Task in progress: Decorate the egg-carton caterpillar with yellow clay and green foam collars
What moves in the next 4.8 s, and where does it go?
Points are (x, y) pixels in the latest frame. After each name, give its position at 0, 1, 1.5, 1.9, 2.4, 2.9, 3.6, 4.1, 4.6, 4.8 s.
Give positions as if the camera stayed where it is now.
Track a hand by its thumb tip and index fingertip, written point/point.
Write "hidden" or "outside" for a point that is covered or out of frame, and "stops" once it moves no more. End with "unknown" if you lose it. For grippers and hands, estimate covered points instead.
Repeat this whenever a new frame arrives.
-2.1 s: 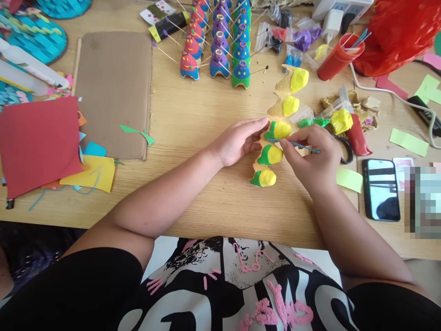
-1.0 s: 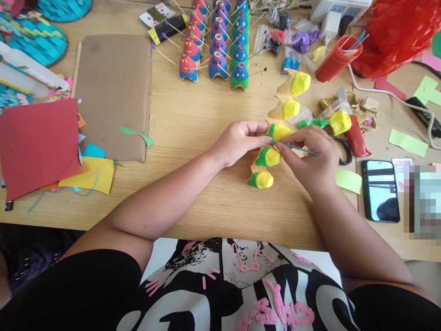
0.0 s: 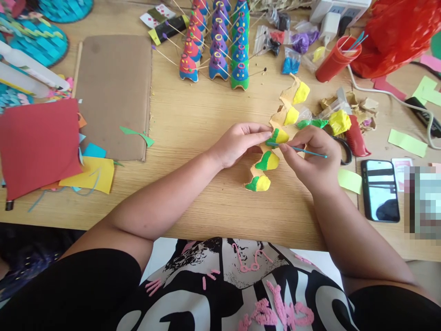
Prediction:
egg-carton strip with yellow and green clay: (278, 136) (279, 136) (279, 136) (279, 131) (274, 116) (279, 119) (286, 122) (289, 124) (285, 125) (285, 127)
thin blue sculpting tool: (298, 150) (296, 152) (295, 155) (320, 146) (301, 135) (309, 143) (312, 141) (312, 142) stops
left hand: (275, 130)/(274, 136) (277, 130)/(276, 135) (275, 133)/(276, 133) (270, 124)/(273, 125) (263, 111)/(273, 115) (268, 116)/(277, 120) (276, 124)/(273, 134) (276, 125)/(275, 133) (279, 127)/(273, 135) (280, 130)/(274, 137)
right hand: (278, 144)/(288, 151) (277, 143)/(287, 152) (275, 143)/(285, 153) (307, 133)/(312, 142) (329, 115)/(295, 133) (287, 133)/(281, 139) (295, 130)/(289, 135) (294, 132)/(285, 138) (289, 139)/(286, 138) (289, 139)/(287, 140)

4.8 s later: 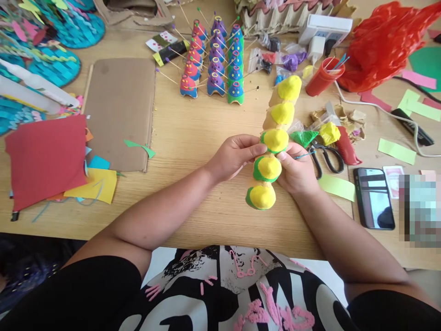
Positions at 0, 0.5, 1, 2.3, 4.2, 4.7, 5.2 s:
left hand: (269, 144)/(266, 149) (267, 142)/(266, 149) (265, 137)/(265, 146) (261, 133)/(268, 151) (273, 149)/(267, 156) (271, 147)/(271, 153) (267, 140)/(266, 155)
right hand: (279, 151)/(278, 152) (283, 153)/(275, 148) (286, 150)/(274, 148) (283, 149)/(274, 156) (286, 146)/(280, 150) stops

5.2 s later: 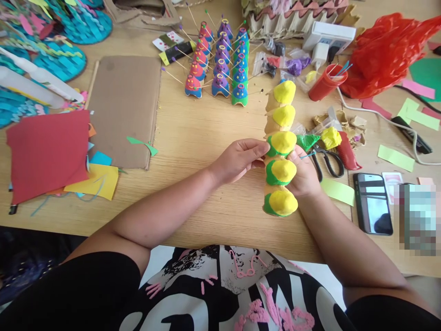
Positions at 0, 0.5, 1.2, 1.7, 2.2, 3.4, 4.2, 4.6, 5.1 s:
egg-carton strip with yellow and green clay: (282, 143) (283, 143) (280, 145) (276, 149) (275, 151) (267, 139) (262, 139) (262, 136) (259, 132)
thin blue sculpting tool: (306, 155) (306, 156) (303, 157) (301, 157) (303, 156) (302, 154) (309, 154) (318, 137) (291, 148)
left hand: (272, 143)/(269, 157) (270, 138)/(270, 153) (269, 135)/(266, 152) (266, 134)/(270, 150) (267, 136)/(272, 150) (257, 125)/(269, 143) (256, 120)/(264, 137) (254, 117)/(261, 135) (251, 114)/(262, 130)
right hand: (291, 150)/(282, 154) (293, 151)/(283, 150) (286, 154)/(281, 152) (284, 154)/(279, 154) (290, 149)/(277, 155) (313, 135)/(289, 144) (283, 151)/(291, 149) (295, 133)/(302, 133) (266, 148)/(276, 147)

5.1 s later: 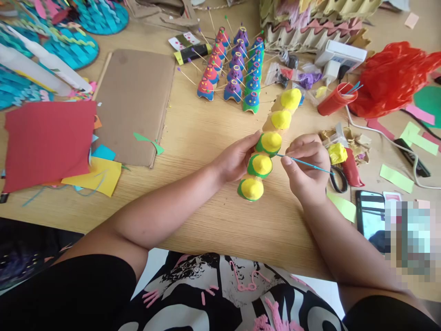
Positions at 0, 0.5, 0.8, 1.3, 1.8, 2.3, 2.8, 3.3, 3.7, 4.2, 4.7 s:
egg-carton strip with yellow and green clay: (270, 143) (272, 145) (273, 146) (270, 144) (269, 148) (268, 151) stops
thin blue sculpting tool: (303, 163) (295, 166) (297, 168) (294, 167) (290, 172) (289, 172) stops
left hand: (265, 124)/(273, 140) (266, 129)/(274, 138) (270, 132)/(274, 144) (268, 125)/(269, 143) (268, 131)/(267, 144) (271, 132)/(264, 146) (271, 132)/(264, 147) (275, 133)/(264, 149) stops
right hand: (278, 160)/(287, 160) (272, 162)/(278, 160) (272, 161)/(280, 161) (270, 161)/(276, 160) (265, 167)/(276, 165) (263, 167)/(274, 165) (262, 168)/(273, 166) (264, 165)/(274, 166) (263, 165)/(273, 166) (264, 164)/(274, 167) (266, 162)/(275, 166)

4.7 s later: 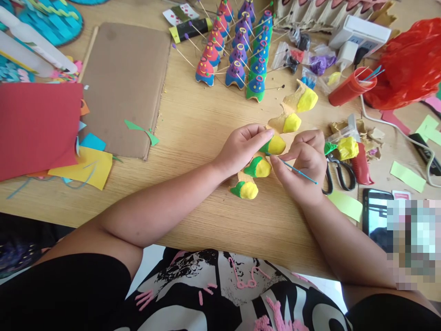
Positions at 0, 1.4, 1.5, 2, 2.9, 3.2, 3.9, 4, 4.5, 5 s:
egg-carton strip with yellow and green clay: (274, 144) (273, 145) (273, 145) (273, 145) (273, 145) (274, 145) (275, 145) (275, 145) (275, 134) (273, 134)
thin blue sculpting tool: (294, 169) (294, 169) (294, 169) (294, 169) (293, 168) (294, 168) (296, 169) (296, 169) (309, 161) (303, 160)
left hand: (281, 124)/(267, 144) (281, 125)/(265, 145) (281, 126)/(266, 144) (280, 125)/(265, 144) (279, 126)/(267, 145) (280, 126)/(267, 145) (281, 126)/(269, 144) (281, 126)/(268, 144) (271, 113)/(271, 131) (273, 112)/(273, 134)
right hand: (271, 156)/(281, 161) (266, 159)/(279, 161) (265, 160)/(278, 161) (265, 160)/(278, 161) (265, 159)/(279, 163) (265, 160)/(279, 163) (266, 159)/(281, 162) (266, 160)/(281, 161) (286, 154)/(288, 152) (279, 152)/(284, 154)

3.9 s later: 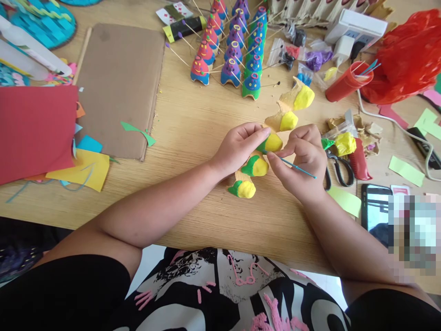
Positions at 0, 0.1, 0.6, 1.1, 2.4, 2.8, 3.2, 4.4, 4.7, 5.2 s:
egg-carton strip with yellow and green clay: (271, 143) (271, 142) (270, 131) (268, 131) (266, 133) stops
thin blue sculpting tool: (292, 165) (292, 165) (305, 158) (299, 157) (299, 155) (299, 154) (299, 154) (298, 156) stops
left hand: (276, 123)/(265, 142) (276, 123)/(265, 141) (265, 111)/(267, 129) (268, 109)/(269, 131) (264, 117)/(273, 131) (260, 121)/(271, 125) (259, 120)/(269, 125) (259, 118)/(271, 128) stops
right hand: (263, 157)/(277, 159) (263, 158)/(277, 158) (282, 151)/(284, 149) (275, 149)/(280, 151) (275, 147)/(281, 153) (276, 147)/(281, 154) (277, 145)/(281, 153) (272, 147)/(281, 154) stops

